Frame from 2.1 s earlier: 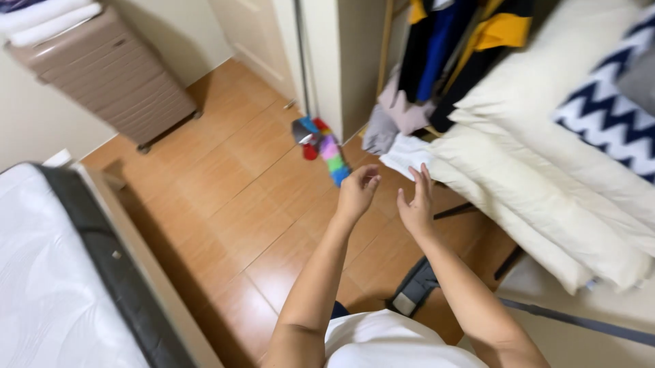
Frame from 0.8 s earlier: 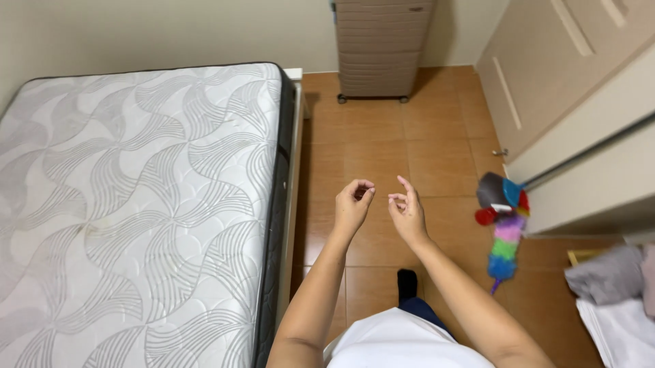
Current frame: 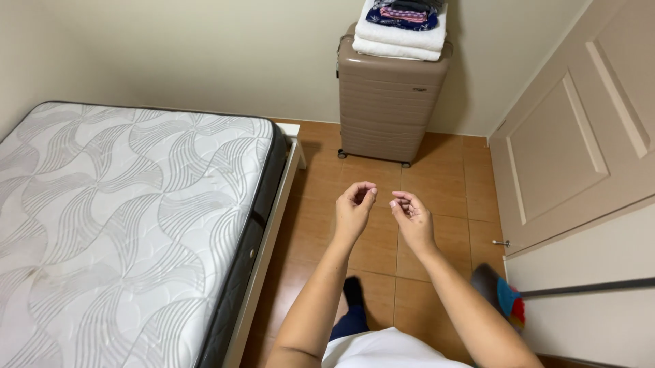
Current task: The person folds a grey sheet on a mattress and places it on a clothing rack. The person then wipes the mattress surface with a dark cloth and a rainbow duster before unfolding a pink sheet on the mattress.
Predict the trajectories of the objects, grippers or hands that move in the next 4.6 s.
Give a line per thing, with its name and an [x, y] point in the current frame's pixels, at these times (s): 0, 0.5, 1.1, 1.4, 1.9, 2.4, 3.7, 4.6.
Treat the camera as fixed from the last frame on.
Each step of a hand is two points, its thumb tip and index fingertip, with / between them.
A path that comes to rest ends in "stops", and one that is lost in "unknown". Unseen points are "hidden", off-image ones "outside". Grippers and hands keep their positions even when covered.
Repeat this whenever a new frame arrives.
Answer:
dark grey cloth: [407, 5] [407, 5] [407, 5] [407, 5] [407, 5] [407, 5] outside [341, 47]
left hand: [374, 189]/[375, 187] [385, 116]/[392, 117] [410, 53]/[412, 49] [410, 47]/[411, 44] [400, 51]/[398, 49] [390, 44]/[387, 43] [362, 26]/[362, 23] [328, 70]/[306, 80]
right hand: [392, 204]/[393, 194] [405, 139]/[405, 130] [443, 42]/[443, 26] [439, 4]/outside [410, 24]/[409, 5] [399, 19]/[392, 5] [378, 10]/outside [330, 72]/[324, 78]

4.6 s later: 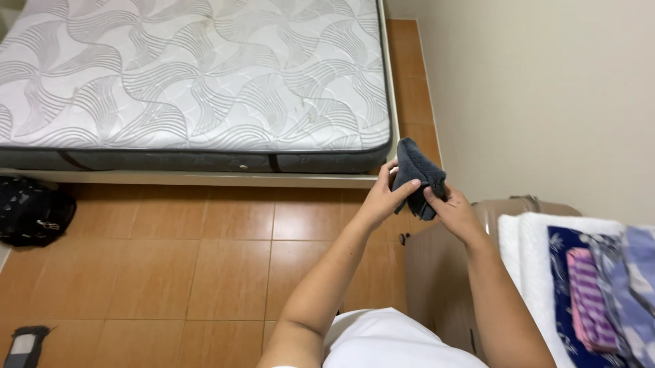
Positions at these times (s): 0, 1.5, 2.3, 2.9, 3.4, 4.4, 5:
dark grey cloth: [419, 178] [363, 80] [323, 78] [322, 65] [323, 55] [350, 4] outside
left hand: [415, 181]/[402, 161] [361, 101]/[364, 106] [336, 106]/[323, 97] [322, 85]/[319, 81] [332, 76]/[327, 73] [355, 32]/[358, 22] [349, 15]/[343, 3]
right hand: [426, 188]/[424, 185] [368, 82]/[367, 82] [370, 100]/[370, 98] [371, 85]/[369, 83] [367, 89]/[365, 82] [367, 45]/[371, 41] [371, 55]/[375, 50]

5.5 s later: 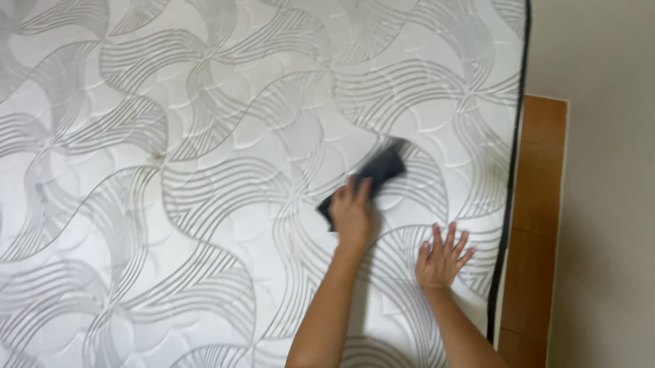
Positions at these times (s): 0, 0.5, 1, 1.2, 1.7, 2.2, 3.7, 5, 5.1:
dark grey cloth: [365, 180] [347, 239] [382, 354] outside outside stops
left hand: [367, 208]/[368, 178] [314, 318]/[321, 293] outside outside outside unknown
right hand: [425, 243]/[435, 224] [408, 261]/[417, 240] outside outside outside unknown

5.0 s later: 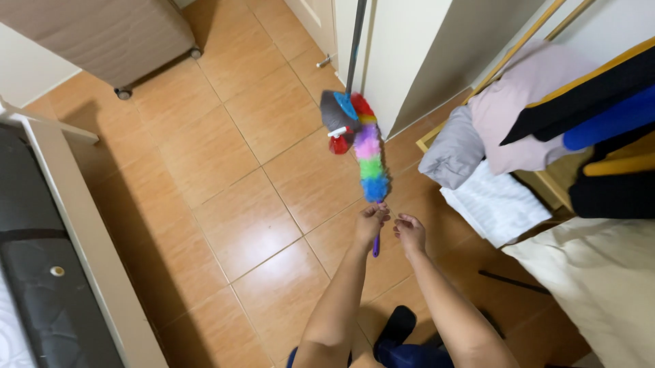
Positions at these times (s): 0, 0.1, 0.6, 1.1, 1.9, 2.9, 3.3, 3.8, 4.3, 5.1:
rainbow feather duster: [370, 168] [370, 168] [370, 168] [352, 151] outside hidden hidden hidden hidden hidden
left hand: [383, 209]/[386, 208] [379, 202]/[382, 199] [361, 184]/[365, 180] [358, 193]/[361, 189] [281, 241]/[291, 241] outside outside outside outside outside
right hand: [396, 222]/[398, 216] [389, 212]/[391, 207] [367, 201]/[374, 199] [370, 209]/[375, 211] [280, 261]/[274, 282] outside outside outside outside outside

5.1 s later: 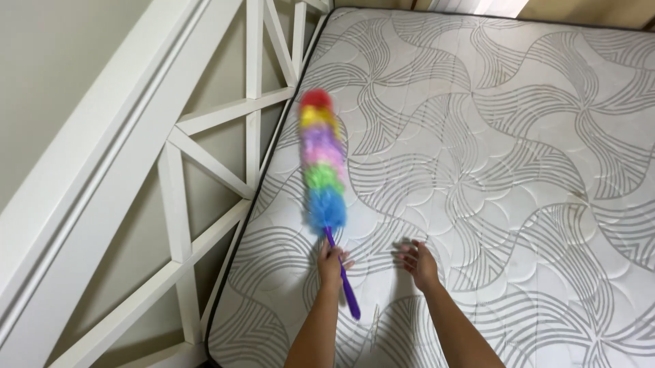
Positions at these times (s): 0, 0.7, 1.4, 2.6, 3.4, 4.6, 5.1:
rainbow feather duster: [324, 179] [382, 138] [374, 76] [419, 241] [225, 360] outside outside
left hand: [338, 247]/[335, 240] [362, 196]/[362, 190] [368, 136]/[365, 124] [356, 299]/[357, 293] outside outside outside
right hand: [422, 242]/[412, 240] [404, 190]/[405, 192] [405, 200]/[399, 213] [432, 311]/[422, 312] outside outside outside

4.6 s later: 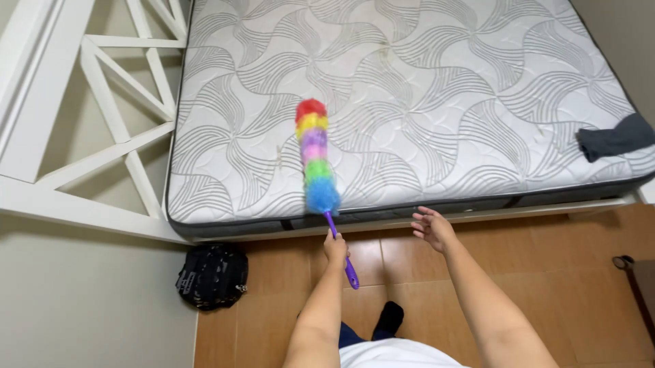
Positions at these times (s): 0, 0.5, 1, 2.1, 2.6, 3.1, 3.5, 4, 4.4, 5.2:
rainbow feather duster: [317, 171] [396, 154] [356, 102] [345, 8] outside outside outside [404, 54] [436, 105] [478, 179]
left hand: [341, 233]/[338, 226] [368, 210]/[364, 201] [370, 156]/[364, 151] [377, 54]/[371, 53] [393, 46]/[392, 37] outside [400, 48]/[406, 33] [400, 117]/[396, 108] [405, 165]/[401, 156] [455, 255]/[450, 242]
right hand: [422, 216]/[417, 207] [430, 186]/[424, 179] [419, 139]/[413, 135] [427, 62]/[423, 61] [430, 39]/[421, 50] [425, 47]/[408, 60] [435, 50]/[418, 58] [456, 123]/[444, 129] [464, 147]/[456, 152] [504, 193]/[492, 192]

